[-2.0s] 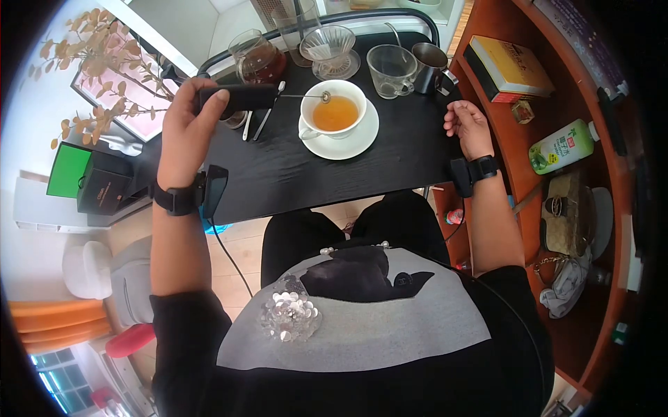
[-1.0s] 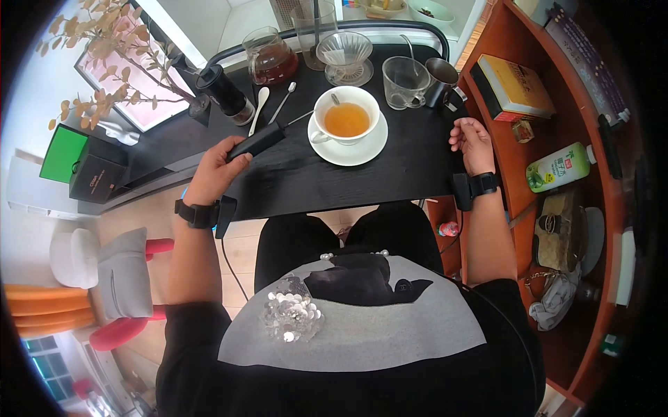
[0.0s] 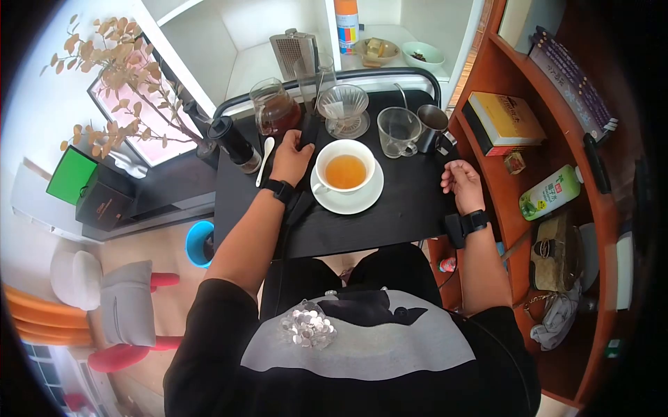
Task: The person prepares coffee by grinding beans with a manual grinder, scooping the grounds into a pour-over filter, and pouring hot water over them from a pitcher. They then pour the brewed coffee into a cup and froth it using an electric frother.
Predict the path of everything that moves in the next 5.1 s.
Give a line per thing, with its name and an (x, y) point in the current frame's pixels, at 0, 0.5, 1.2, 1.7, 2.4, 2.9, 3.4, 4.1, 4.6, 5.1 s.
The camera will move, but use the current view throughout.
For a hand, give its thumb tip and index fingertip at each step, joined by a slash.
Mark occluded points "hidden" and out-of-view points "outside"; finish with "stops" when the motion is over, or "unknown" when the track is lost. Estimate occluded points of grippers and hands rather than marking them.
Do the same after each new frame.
black electric milk frother: (310, 127) (299, 124) stops
clear glass mug: (399, 132) (399, 132) (399, 132) (399, 132) (399, 132) (388, 129) (391, 124) (373, 93) stops
stainless steel pitcher: (431, 128) (431, 128) (431, 128) (431, 128) (429, 130) (425, 124) (425, 124) (425, 124) (425, 124) (425, 141)
left hand: (311, 145)/(302, 137) (306, 139)/(294, 133) (275, 171)/(262, 156) (264, 214)/(256, 198) (274, 224)/(276, 211) outside outside/(306, 408) (236, 408)/(289, 388) (323, 206)/(326, 195) (321, 182)/(323, 188)
right hand: (454, 162)/(447, 166) (453, 162)/(446, 167) (442, 164)/(436, 161) (397, 151)/(406, 137) (442, 147)/(445, 143) (409, 152)/(414, 146) (401, 133)/(399, 141) (385, 107)/(387, 105) (448, 143)/(454, 132) (436, 157)/(433, 165)

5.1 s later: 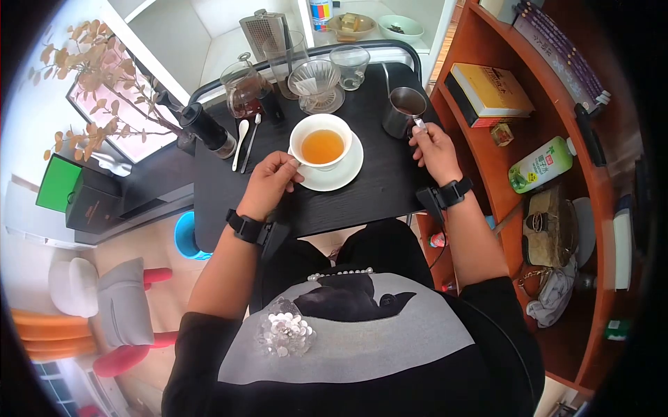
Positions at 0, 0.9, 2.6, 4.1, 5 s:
white ceramic cup: (322, 143) (364, 86) (392, 75) (319, 127) (313, 145)
left hand: (295, 161)/(298, 167) (332, 85)/(335, 91) (377, 72)/(367, 74) (287, 147)/(293, 153) (295, 165)/(295, 166)
right hand: (416, 128)/(414, 137) (452, 155)/(441, 155) stops

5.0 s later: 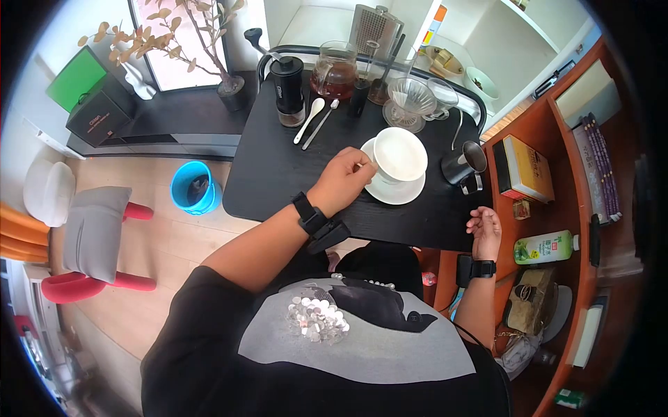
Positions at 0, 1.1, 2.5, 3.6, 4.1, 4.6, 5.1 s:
black manual coffee grinder: (288, 85) (277, 98) (271, 154) (267, 145) (255, 141) (267, 143) (244, 142)
small glass grounds jar: (291, 114) (286, 133) (280, 187) hidden hidden (277, 169) hidden
left hand: (373, 168)/(370, 167) (292, 111)/(275, 95) (284, 181)/(281, 146) (284, 165)/(269, 137) (284, 170)/(269, 148) (284, 166)/(269, 141) (281, 161)/(267, 130)

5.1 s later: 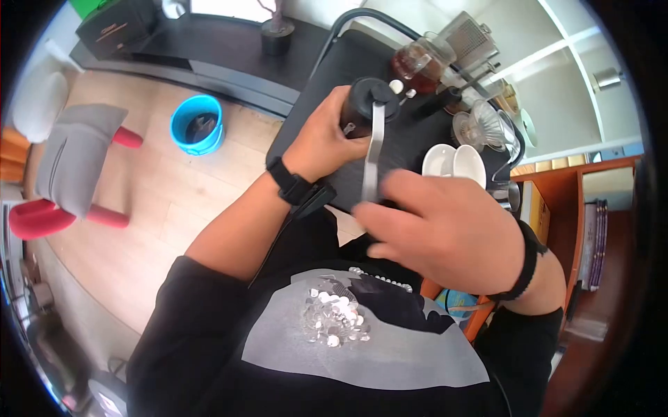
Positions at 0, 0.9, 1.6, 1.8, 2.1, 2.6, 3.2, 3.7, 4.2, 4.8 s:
black manual coffee grinder: (366, 105) (370, 107) (368, 106) (368, 107) (374, 107) (369, 110) (379, 111) (363, 113) (365, 110) (401, 103)
small glass grounds jar: hidden hidden hidden hidden hidden hidden hidden hidden (359, 150) (409, 179)
left hand: (376, 139)/(366, 97) (376, 138)/(366, 95) (373, 137)/(360, 96) (375, 137)/(362, 96) (379, 142)/(370, 101) (377, 139)/(365, 97) (383, 142)/(373, 99) (379, 142)/(372, 106) (379, 138)/(368, 100) (436, 140)/(426, 116)
right hand: (395, 240)/(383, 216) (451, 215)/(448, 179) (406, 48)/(408, 33) (464, 144)/(466, 118) (358, 234)/(346, 202) (368, 29)/(373, 14) (412, 250)/(405, 216) (295, 43)/(301, 23) (428, 61)/(435, 41) (386, 194)/(391, 139)

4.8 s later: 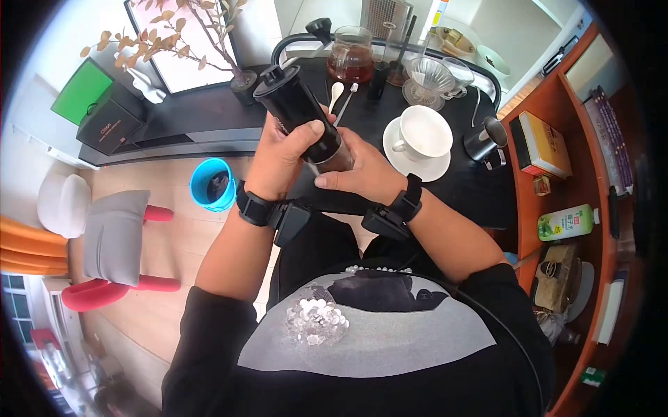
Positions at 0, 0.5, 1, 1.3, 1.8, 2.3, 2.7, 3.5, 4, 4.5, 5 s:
black manual coffee grinder: (295, 108) (313, 130) (315, 125) (314, 115) (320, 117) (315, 124) (317, 126) (281, 80) (293, 76) (295, 83) (295, 83)
small glass grounds jar: (334, 162) (334, 185) (333, 169) (334, 155) (337, 163) (334, 165) (331, 170) (329, 157) stops
left hand: (318, 121)/(320, 106) (332, 130)/(332, 110) (324, 130)/(320, 104) (341, 122)/(309, 91) (333, 136)/(329, 99) (329, 135)/(323, 104) (314, 125)/(315, 91) (297, 73)/(268, 64) (312, 79)/(280, 70) (291, 107)/(283, 93) (326, 138)/(326, 129)
right hand: (322, 182)/(321, 137) (324, 199)/(315, 175) (316, 186)/(324, 144) (314, 172)/(333, 133) (322, 183)/(323, 144) (322, 189)/(320, 148) (323, 191)/(316, 150) (321, 181)/(327, 141) (327, 173)/(333, 135) (345, 130)/(337, 128) (339, 116)/(330, 123)

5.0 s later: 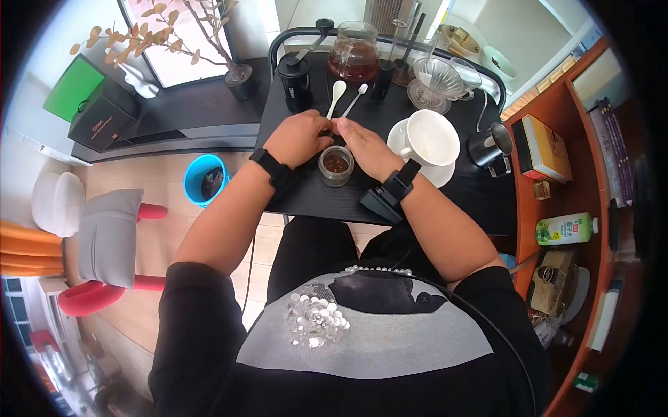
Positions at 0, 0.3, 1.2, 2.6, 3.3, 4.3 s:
long thin metal spoon: (350, 106) (351, 110) (348, 103) (361, 188) (370, 180) (369, 175)
left hand: (328, 141)/(328, 131) (326, 137)/(322, 133) (316, 126)/(312, 126) (339, 188)/(327, 150) (337, 186)/(328, 150) unknown
right hand: (344, 120)/(333, 125) (350, 119)/(334, 128) (370, 166)/(366, 139) (372, 202)/(365, 187) (372, 190)/(364, 177) (363, 181)/(363, 170)

